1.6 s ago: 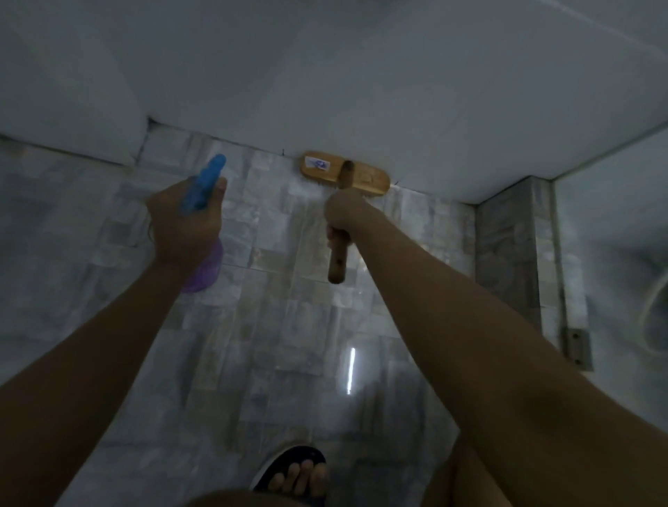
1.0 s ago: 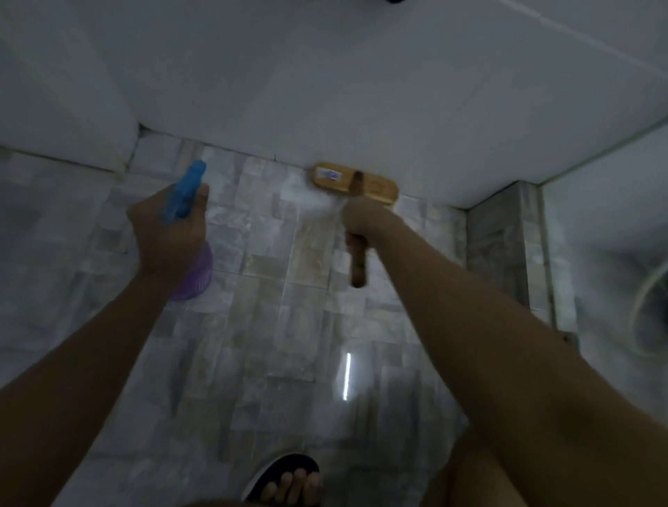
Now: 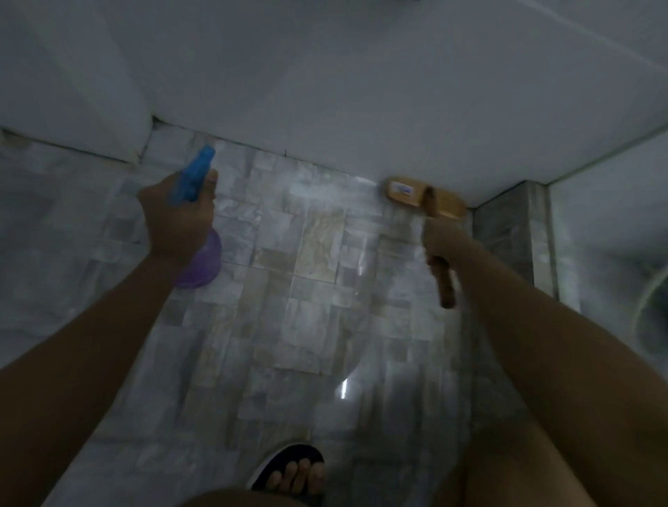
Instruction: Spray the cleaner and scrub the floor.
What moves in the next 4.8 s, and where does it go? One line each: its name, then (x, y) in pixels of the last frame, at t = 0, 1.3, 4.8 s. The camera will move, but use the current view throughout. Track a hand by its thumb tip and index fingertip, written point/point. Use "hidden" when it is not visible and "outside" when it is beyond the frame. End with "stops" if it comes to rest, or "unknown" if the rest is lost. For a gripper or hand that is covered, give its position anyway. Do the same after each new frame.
purple spray bottle with blue nozzle: (205, 258) (274, 269) (233, 239)
wooden scrub brush with handle: (431, 206) (411, 282) (343, 194)
left hand: (210, 166)/(209, 186) (339, 201)/(311, 219) (242, 156)/(234, 180)
right hand: (419, 234)/(422, 237) (416, 301)/(414, 326) (344, 220)/(337, 231)

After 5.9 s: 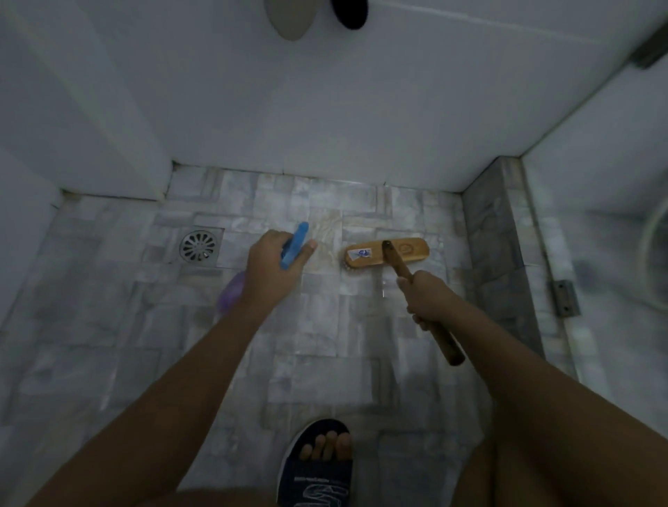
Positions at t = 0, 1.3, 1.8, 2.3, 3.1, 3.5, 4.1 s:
purple spray bottle with blue nozzle: (234, 290) (329, 264) (325, 263) (266, 269) (212, 280) (217, 289) (169, 365)
wooden scrub brush with handle: (395, 261) hidden (428, 249) (415, 243) (399, 197) (304, 211) (305, 282)
left hand: (312, 243)/(294, 259) (350, 200)/(339, 213) (337, 197)/(330, 216) (294, 198)/(277, 218) (206, 206)/(207, 213) (210, 214)/(209, 232) (210, 288)/(189, 309)

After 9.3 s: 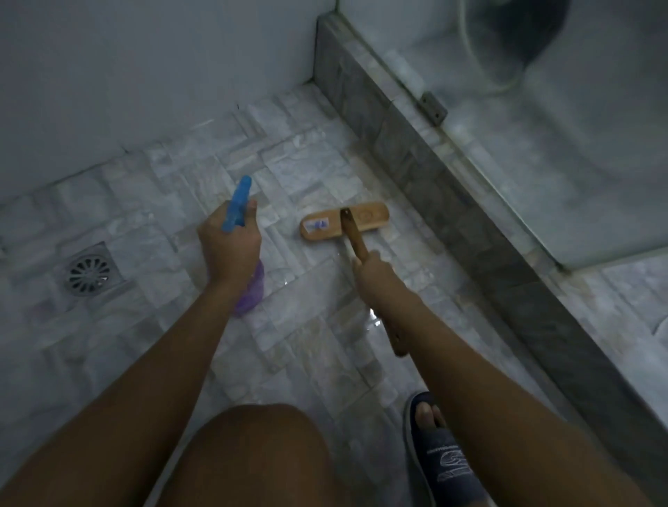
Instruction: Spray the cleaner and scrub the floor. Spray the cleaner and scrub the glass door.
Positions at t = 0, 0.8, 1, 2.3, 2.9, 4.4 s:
left hand: (248, 198)/(246, 217) (252, 215)/(250, 239) (255, 211)/(255, 233) unknown

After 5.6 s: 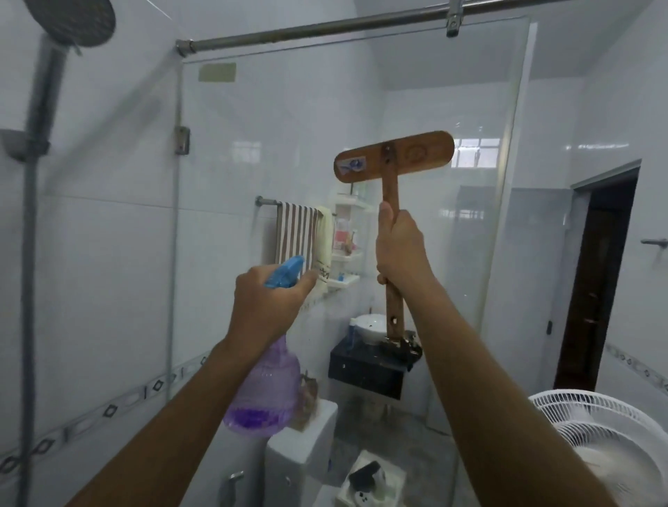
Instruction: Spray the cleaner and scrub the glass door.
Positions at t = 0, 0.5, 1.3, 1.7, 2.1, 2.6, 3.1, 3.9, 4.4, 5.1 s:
purple spray bottle with blue nozzle: (266, 382) (254, 351) (231, 343) (175, 324) (149, 312) (120, 309) (99, 320) (129, 345) (129, 374) (106, 403)
wooden scrub brush with handle: (390, 183) (383, 188) (308, 231) (276, 249) (261, 165) (224, 158) (198, 228) (261, 184) (236, 213) (200, 290)
left hand: (314, 268)/(301, 287) (310, 252)/(295, 261) (272, 243)/(247, 266) (220, 228)/(198, 250) (201, 226)/(183, 240) (175, 228)/(152, 250) (141, 228)/(130, 254) (187, 268)/(167, 282) (182, 296)/(169, 309) (154, 312)/(148, 324)
right hand: (384, 201)/(377, 220) (379, 208)/(374, 230) (305, 257)/(300, 273) (273, 277)/(269, 293) (257, 182)/(257, 200) (221, 173)/(222, 188) (191, 246)/(191, 260) (256, 200)/(252, 221) (231, 229)/(228, 245) (190, 313)/(186, 325)

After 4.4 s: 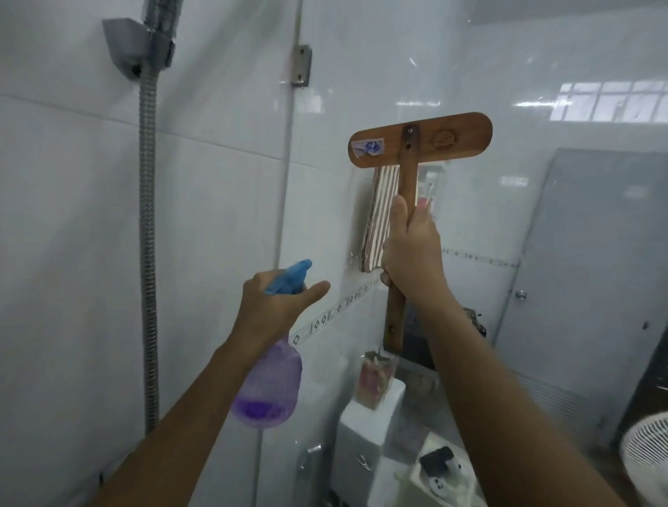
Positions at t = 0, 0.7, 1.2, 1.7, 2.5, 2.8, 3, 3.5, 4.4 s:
purple spray bottle with blue nozzle: (269, 379) (241, 411) (251, 418) (278, 425) (373, 479) (377, 501) (382, 496) (399, 496) outside
wooden scrub brush with handle: (408, 169) (333, 271) (328, 345) (361, 382) (545, 296) (566, 305) (565, 296) (523, 299) (586, 449)
left hand: (325, 281)/(304, 296) (286, 299)/(274, 310) (291, 311)/(282, 326) (318, 320)/(308, 335) (433, 356)/(406, 361) (441, 365)/(410, 365) (447, 364)/(413, 365) (445, 351)/(416, 354) (521, 389)/(503, 396)
right hand: (399, 192)/(387, 215) (324, 300)/(316, 313) (324, 375)/(312, 391) (359, 421)/(345, 425) (544, 328)/(520, 366) (566, 337)/(543, 376) (562, 327)/(535, 362) (523, 336)/(495, 360) outside

